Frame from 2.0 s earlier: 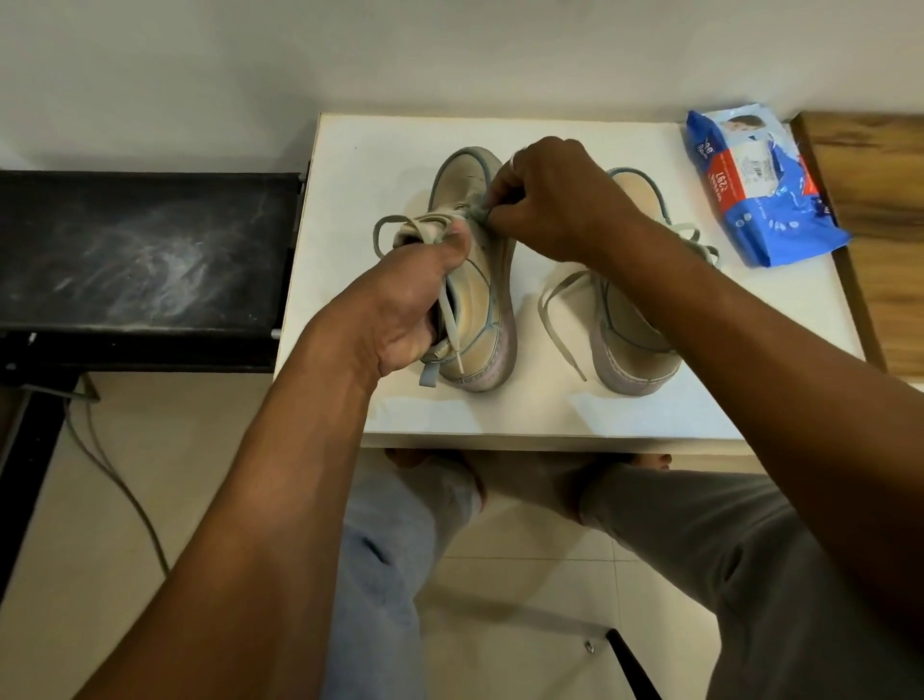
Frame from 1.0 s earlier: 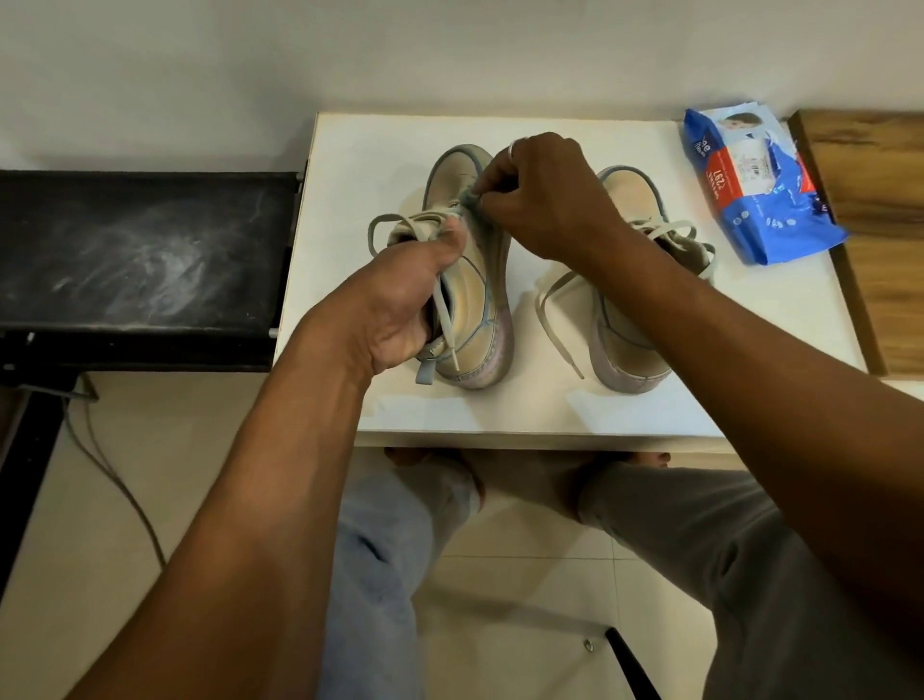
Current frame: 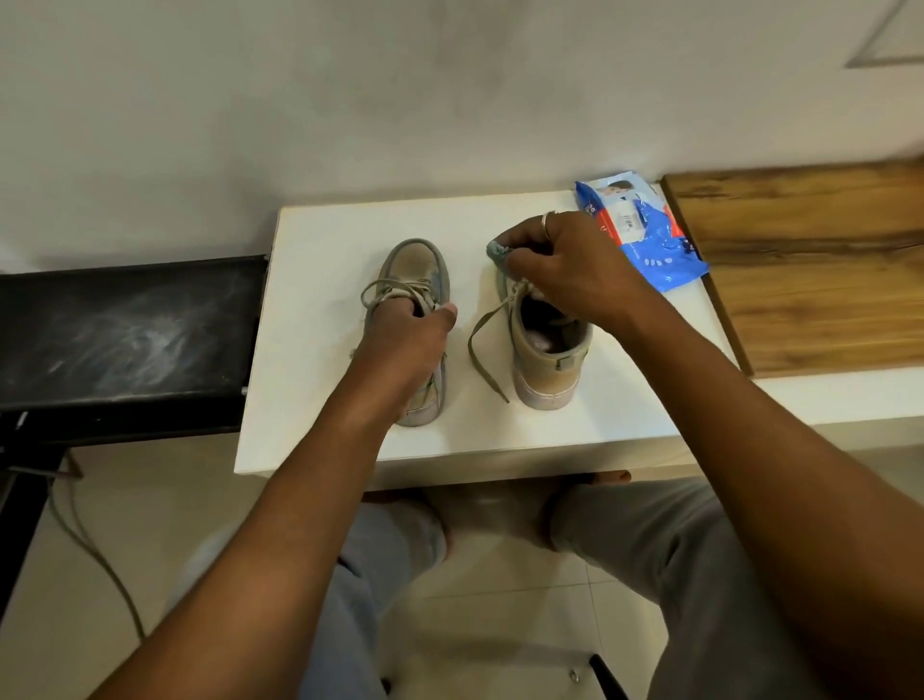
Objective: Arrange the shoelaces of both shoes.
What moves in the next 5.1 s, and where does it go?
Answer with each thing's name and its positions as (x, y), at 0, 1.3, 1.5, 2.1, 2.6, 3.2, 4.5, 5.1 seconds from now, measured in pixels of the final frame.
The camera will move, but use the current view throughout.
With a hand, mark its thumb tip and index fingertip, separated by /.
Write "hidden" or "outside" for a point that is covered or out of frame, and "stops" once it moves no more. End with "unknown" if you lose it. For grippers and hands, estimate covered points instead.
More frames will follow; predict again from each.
beige lace-up shoe: (411, 325) (465, 316) (465, 315) (426, 310) (419, 306) stops
small crumpled wet wipe: (497, 253) (637, 233) hidden hidden hidden hidden hidden hidden
left hand: (449, 296)/(443, 306) (493, 302)/(484, 290) (492, 302)/(482, 289) (449, 300)/(439, 294) (548, 305)/(527, 279) (560, 300)/(565, 282) (553, 301)/(516, 263) (512, 311)/(516, 277)
right hand: (503, 246)/(495, 246) (636, 226)/(651, 229) (641, 220)/(645, 220) (663, 206)/(659, 191) (567, 268)/(578, 289) (610, 282)/(596, 286) (559, 311)/(574, 287) (563, 331)/(557, 283)

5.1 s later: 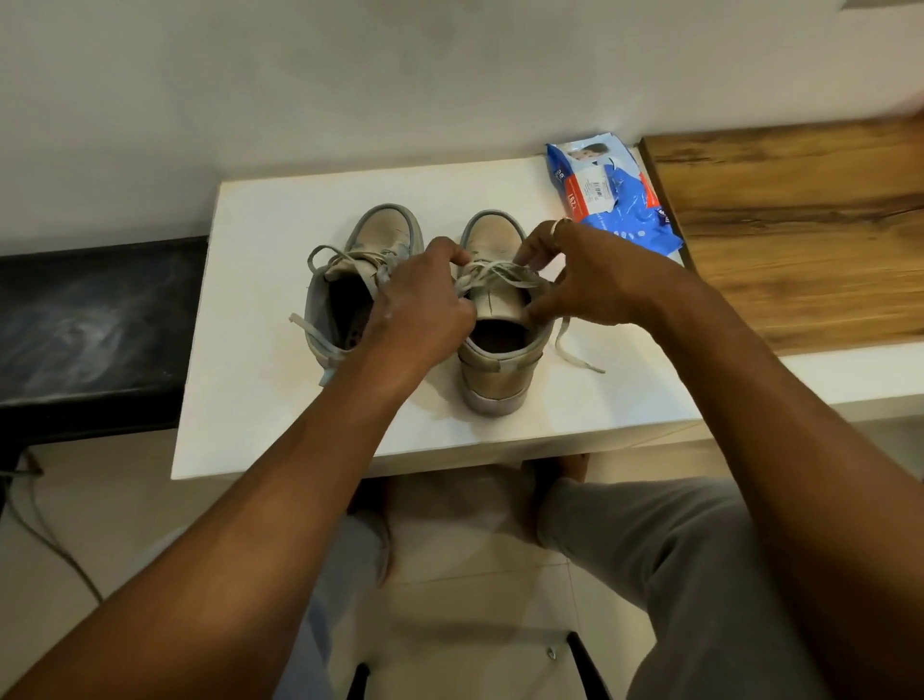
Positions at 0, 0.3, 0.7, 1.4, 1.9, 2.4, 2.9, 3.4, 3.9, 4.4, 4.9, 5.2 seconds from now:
beige lace-up shoe: (498, 310) (499, 312) (507, 299) (506, 307) (512, 306) (531, 318) (531, 317) (533, 320) (534, 318) (537, 318) (536, 318) (513, 312)
left hand: (465, 296)/(470, 257) (467, 293)/(463, 252) (462, 294)/(476, 238) (469, 253)/(474, 252) (501, 237)/(483, 244) (540, 270)/(469, 305) (487, 178)/(503, 219) (513, 195)/(503, 202) (527, 245)/(520, 241) (529, 241)/(516, 263) (523, 244)/(513, 254) (514, 226)/(501, 242)
right hand: (521, 317)/(515, 264) (511, 321)/(516, 264) (498, 248)/(485, 242) (516, 282)/(507, 253) (521, 260)/(543, 244) (544, 238)/(580, 272) (535, 238)/(503, 228) (505, 251)/(505, 268) (532, 219)/(521, 219) (546, 199)/(564, 184) (513, 261)/(511, 267) (496, 271)/(523, 266)

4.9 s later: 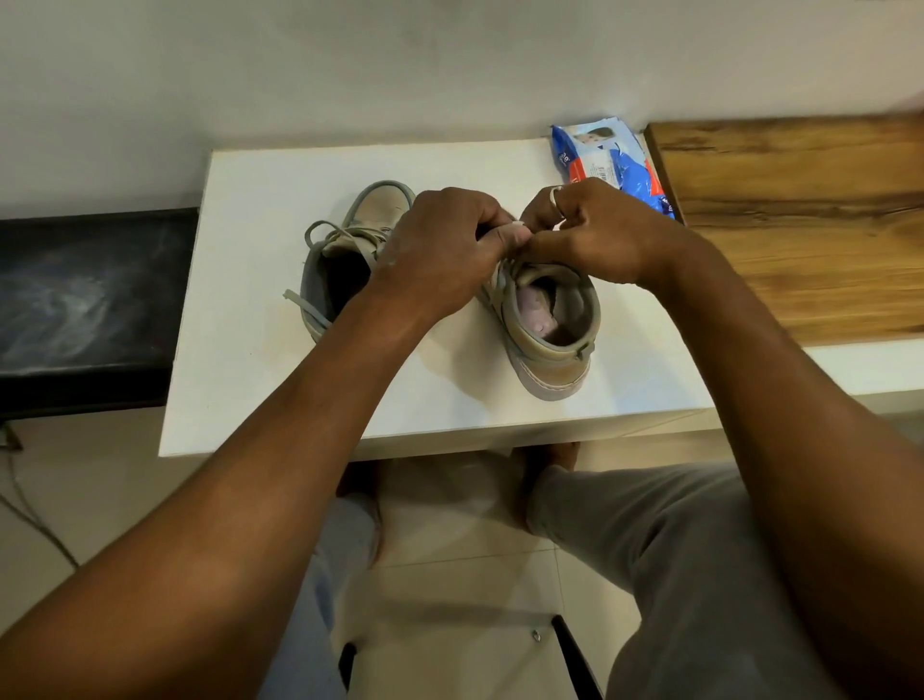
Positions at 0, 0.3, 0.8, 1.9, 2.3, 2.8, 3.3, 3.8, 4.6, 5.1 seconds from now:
beige lace-up shoe: (539, 302) (515, 295) (510, 288) (513, 271) (514, 276) (516, 277) (510, 272) stops
left hand: (529, 224)/(518, 235) (520, 205)/(506, 222) (502, 200)/(480, 226) (490, 236)/(498, 236) (468, 267)/(469, 256) (499, 192)/(500, 240) (501, 218)/(510, 194) (510, 232)/(490, 219) (504, 211)/(495, 226) (507, 211)/(496, 219)
right hand: (518, 242)/(515, 249) (499, 251)/(527, 248) (544, 204)/(538, 218) (543, 237)/(552, 245) (552, 239)/(556, 255) (539, 173)/(539, 223) (527, 216)/(520, 205) (519, 217)/(504, 217) (513, 234)/(504, 202) (500, 218)/(509, 233)

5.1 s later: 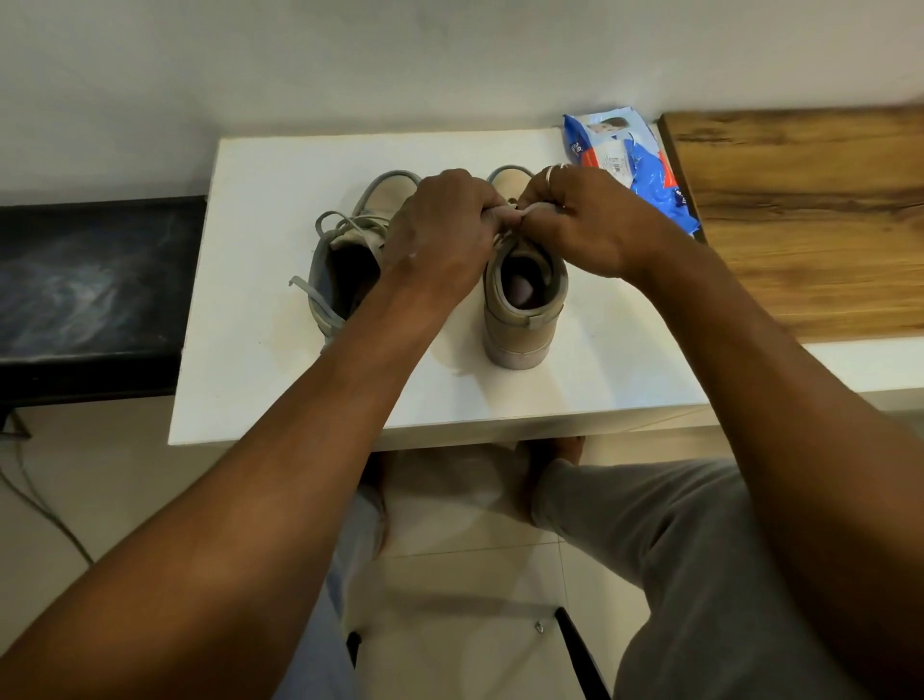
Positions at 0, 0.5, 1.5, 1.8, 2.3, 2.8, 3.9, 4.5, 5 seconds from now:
beige lace-up shoe: (358, 253) (358, 253) (358, 253) (358, 253) (358, 253) (372, 279) (388, 278) (385, 280) (377, 273)
beige lace-up shoe: (521, 267) (518, 268) (519, 269) (518, 269) (520, 269) (505, 279) stops
left hand: (522, 200)/(510, 209) (515, 198)/(517, 222) (495, 230)/(493, 255) (492, 226)/(488, 258) (493, 217)/(485, 216) (365, 197)/(334, 240) (248, 273)/(281, 252) (374, 267)/(357, 241) (302, 280)/(326, 263)
right hand: (515, 208)/(523, 224) (517, 223)/(528, 190) (553, 220)/(554, 222) (556, 215)/(556, 218) (547, 193)/(532, 182) (391, 215)/(396, 210) (455, 265)/(414, 234) (383, 269)/(398, 233) (420, 252)/(400, 242)

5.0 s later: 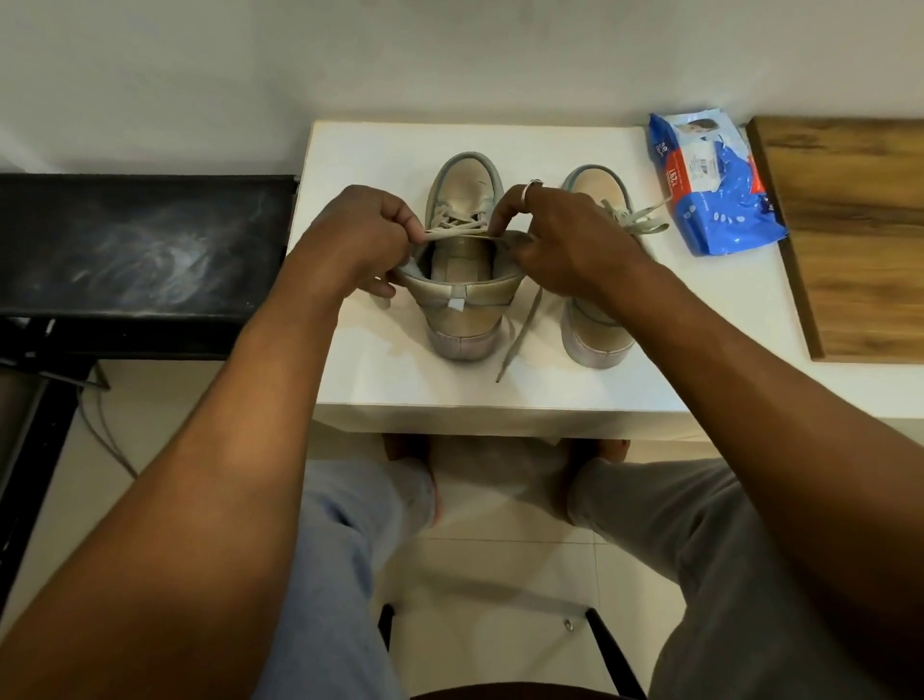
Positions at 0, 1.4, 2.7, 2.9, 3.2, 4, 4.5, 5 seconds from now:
left hand: (395, 258)/(422, 243) (439, 200)/(441, 204) (473, 186)/(412, 245) (449, 191)/(415, 237) (426, 100)/(414, 166) (431, 137)/(457, 167) (480, 225)/(481, 225) (475, 189)/(453, 207)
right hand: (510, 239)/(492, 228) (477, 211)/(475, 195) (468, 199)/(489, 206) (487, 155)/(492, 154) (468, 167)/(464, 116) (463, 172)/(462, 197) (513, 129)/(556, 132) (487, 143)/(488, 140)

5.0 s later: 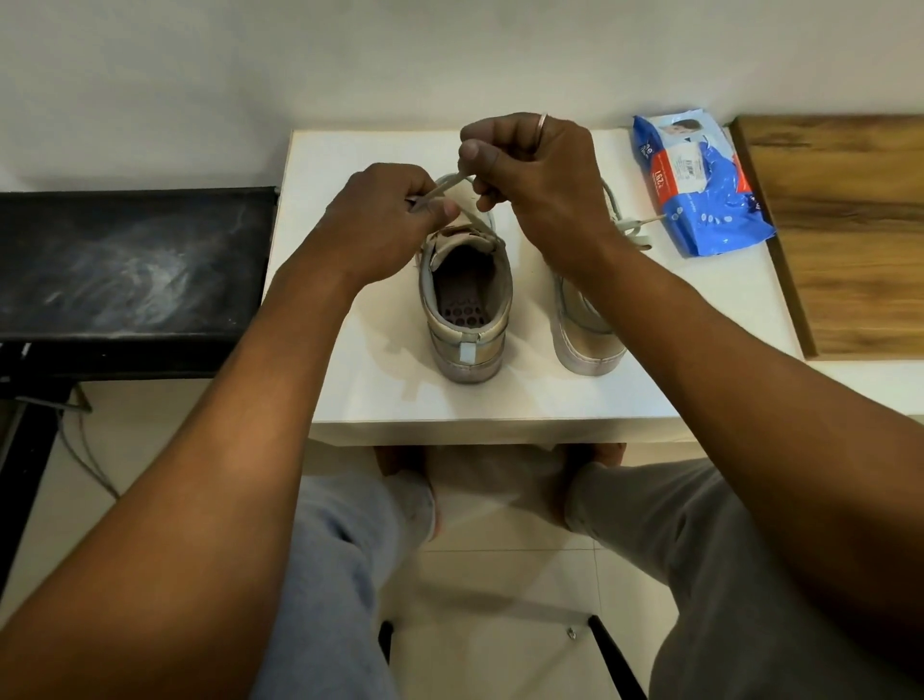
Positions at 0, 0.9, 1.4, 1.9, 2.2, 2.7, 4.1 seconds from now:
beige lace-up shoe: (465, 279) (462, 276) (452, 253) (445, 250) (446, 251) (452, 260) (459, 264)
left hand: (459, 198)/(438, 217) (450, 173)/(446, 194) (400, 191)/(404, 229) (400, 209)/(402, 217) (428, 213)/(425, 223) (416, 213)/(406, 247) (448, 210)/(436, 177)
right hand: (470, 151)/(471, 148) (448, 201)/(488, 224) (513, 178)/(534, 204) (505, 201)/(510, 169) (479, 211)/(482, 232) (481, 165)/(489, 217) (447, 207)/(447, 214)

